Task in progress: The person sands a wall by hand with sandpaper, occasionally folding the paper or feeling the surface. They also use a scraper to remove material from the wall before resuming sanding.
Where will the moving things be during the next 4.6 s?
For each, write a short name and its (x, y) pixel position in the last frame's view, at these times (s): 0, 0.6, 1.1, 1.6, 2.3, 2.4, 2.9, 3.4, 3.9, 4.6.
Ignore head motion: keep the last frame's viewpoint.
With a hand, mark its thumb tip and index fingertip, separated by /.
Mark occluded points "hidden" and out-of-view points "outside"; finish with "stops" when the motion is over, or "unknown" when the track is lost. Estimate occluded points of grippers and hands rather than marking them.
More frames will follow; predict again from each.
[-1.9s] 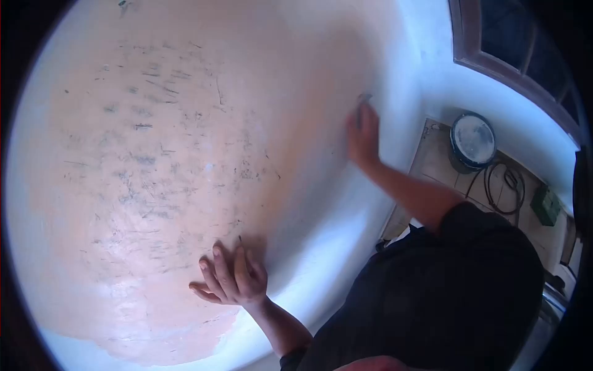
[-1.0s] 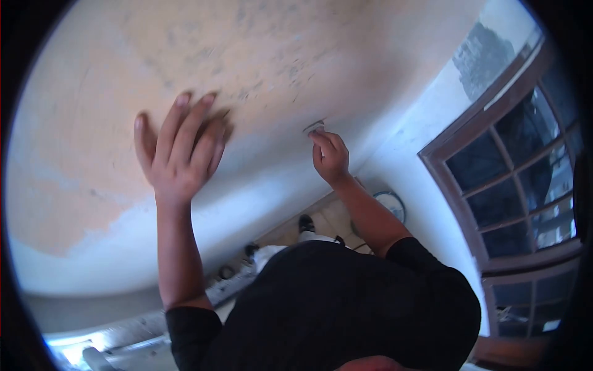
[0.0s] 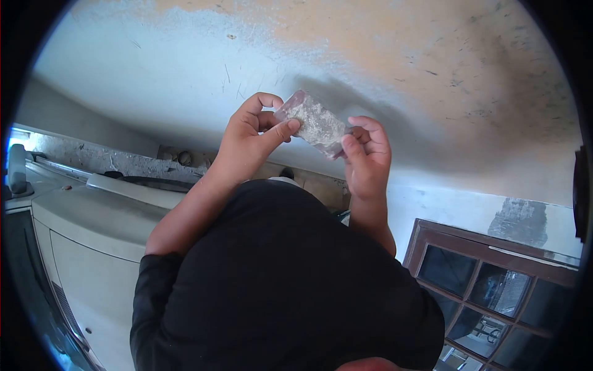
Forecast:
folded piece of sandpaper: (315, 123) (305, 143) (292, 141) (291, 136) (163, 40) (179, 20) (150, 6) outside (157, 10) (159, 15)
left hand: (295, 123)/(287, 108) (291, 143)/(281, 132) (285, 148)/(279, 136) (285, 145)/(278, 131) (178, 65)/(161, 38) (190, 52)/(179, 22) (170, 33)/(151, 1) outside (182, 26)/(155, 9) (167, 34)/(160, 15)
right hand: (343, 139)/(347, 116) (332, 161)/(340, 135) (309, 147)/(314, 111) (321, 139)/(319, 108) (290, 48)/(270, 41) (288, 34)/(270, 25) (283, 47)/(267, 34) (280, 48)/(264, 36) (280, 49)/(262, 36) (279, 53)/(265, 39)

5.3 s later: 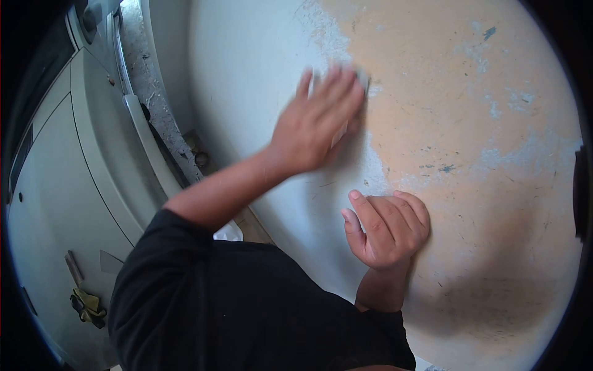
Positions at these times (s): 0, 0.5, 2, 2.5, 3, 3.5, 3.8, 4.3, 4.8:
folded piece of sandpaper: (359, 88) (357, 104) (276, 50) (307, 208) (351, 282) (340, 309) (355, 327) (426, 362) (453, 369)
left hand: (347, 122)/(359, 83) (344, 132)/(360, 103) (281, 76)/(277, 48) (294, 190)/(311, 198) (340, 280)/(333, 280) (324, 299)/(335, 297) (353, 321)/(360, 323) (417, 353)/(424, 351) (413, 341)/(428, 344)
right hand: (353, 206)/(356, 192) (352, 210)/(354, 194) (340, 226)/(343, 201) (323, 264)/(340, 212) (357, 284)/(355, 266) (344, 310)/(348, 304) (357, 329)/(357, 328) (424, 363)/(427, 366) (452, 358)/(453, 369)

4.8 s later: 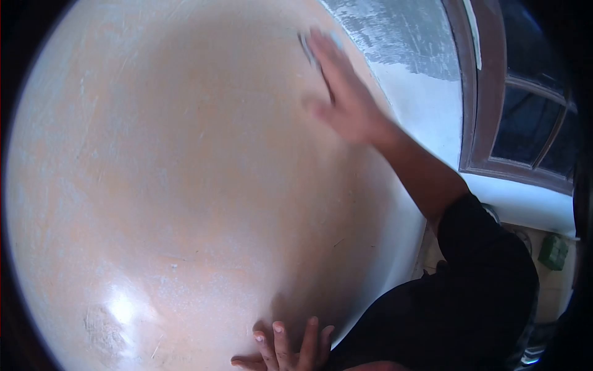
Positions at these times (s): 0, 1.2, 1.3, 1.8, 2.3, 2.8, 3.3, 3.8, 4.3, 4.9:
folded piece of sandpaper: (315, 46) outside (134, 111) (97, 37) outside (357, 73) (392, 110) (403, 132) (397, 117) (391, 136)
left hand: (330, 334)/(313, 317) (333, 352)/(324, 347) (338, 353)/(329, 347) (340, 360)/(336, 348) (345, 368)/(335, 351) (340, 367)/(336, 356) (349, 358)/(343, 348) (350, 357)/(345, 346) (348, 358)/(345, 350) (347, 363)/(342, 353)
right hand: (302, 108)/(315, 41) (120, 139)/(127, 6) (226, 282)/(117, 167) (125, 196)/(80, 71) (202, 77)/outside (344, 97)/(360, 67) (379, 127)/(385, 111) (396, 133)/(398, 141) (388, 120)/(396, 117) (377, 150)/(393, 129)

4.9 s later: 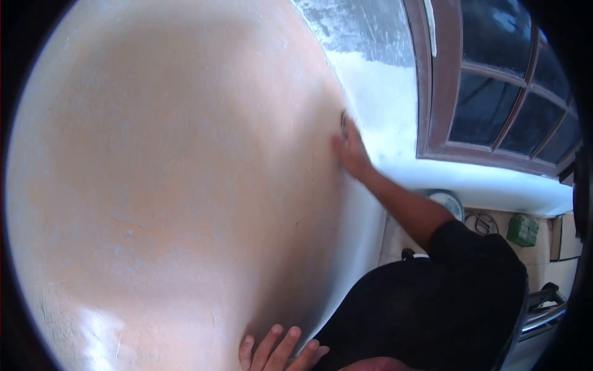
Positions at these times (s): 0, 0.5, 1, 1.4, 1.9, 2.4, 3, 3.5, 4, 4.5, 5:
folded piece of sandpaper: (345, 123) (343, 122) (343, 154) (343, 135) (341, 119) (339, 156) (348, 132) (337, 102) (349, 125) (347, 108) (350, 111)
left hand: (323, 353)/(315, 342) (327, 352)/(316, 338) (304, 273)/(278, 256) (327, 221)/(309, 196) (323, 226)/(310, 208) (321, 222)/(307, 207) (327, 225)/(314, 213) (329, 223)/(316, 207) (333, 215)/(315, 204) stops
right hand: (331, 136)/(346, 117) (328, 134)/(345, 113) (322, 203)/(339, 152) (325, 183)/(341, 139) (331, 143)/(344, 113) (327, 198)/(344, 156) (346, 145)/(351, 124) (331, 115)/(340, 96) (343, 128)/(357, 120) (340, 127)/(352, 107) (330, 147)/(350, 116)

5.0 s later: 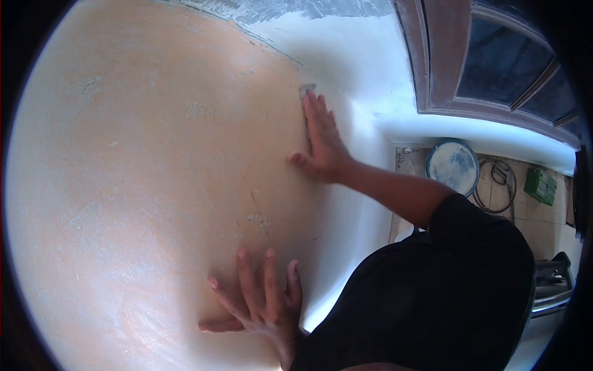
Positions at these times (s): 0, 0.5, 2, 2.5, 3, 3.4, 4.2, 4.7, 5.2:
folded piece of sandpaper: (307, 95) (317, 95) (362, 131) (359, 133) (350, 134) (335, 239) (354, 316) (365, 228) (333, 200)
left hand: (291, 261)/(267, 254) (291, 262)/(268, 254) (292, 259)/(270, 254) (291, 258)/(270, 254) (299, 261)/(273, 254) (331, 318)/(316, 302) (349, 318)/(346, 312) (364, 309)/(350, 297) (307, 276)/(295, 270)
right hand: (286, 155)/(312, 97) (312, 119)/(329, 95) (360, 146)/(359, 137) (359, 147)/(358, 137) (351, 151)/(349, 139) (350, 246)/(343, 238) (367, 319)/(354, 311) (365, 220)/(359, 217) (329, 217)/(335, 186)

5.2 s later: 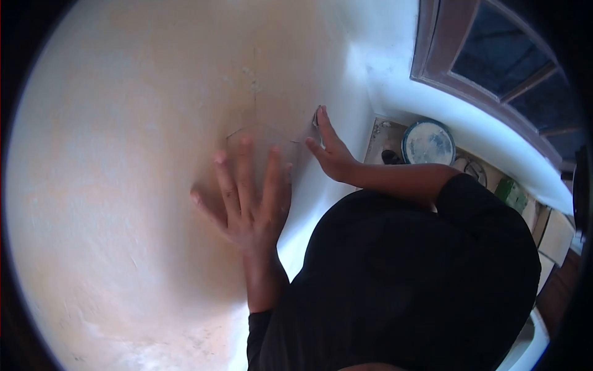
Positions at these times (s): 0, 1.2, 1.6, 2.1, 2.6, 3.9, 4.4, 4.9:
folded piece of sandpaper: (317, 117) (333, 70) (333, 46) (339, 34) (350, 49) (268, 53) (186, 294) (197, 314)
left hand: (285, 167)/(274, 152) (291, 155)/(274, 139) (326, 100)/(312, 80) (327, 111)/(319, 88) (331, 116)/(327, 90) (230, 297)/(224, 302) (223, 327)/(206, 333) (212, 318)/(198, 328)
right hand: (310, 132)/(321, 106) (323, 59)/(338, 69) (322, 41)/(340, 51) (330, 31)/(343, 41) (340, 41)/(348, 53) (263, 68)/(267, 45) (226, 313)/(211, 310) (235, 318)/(229, 316)

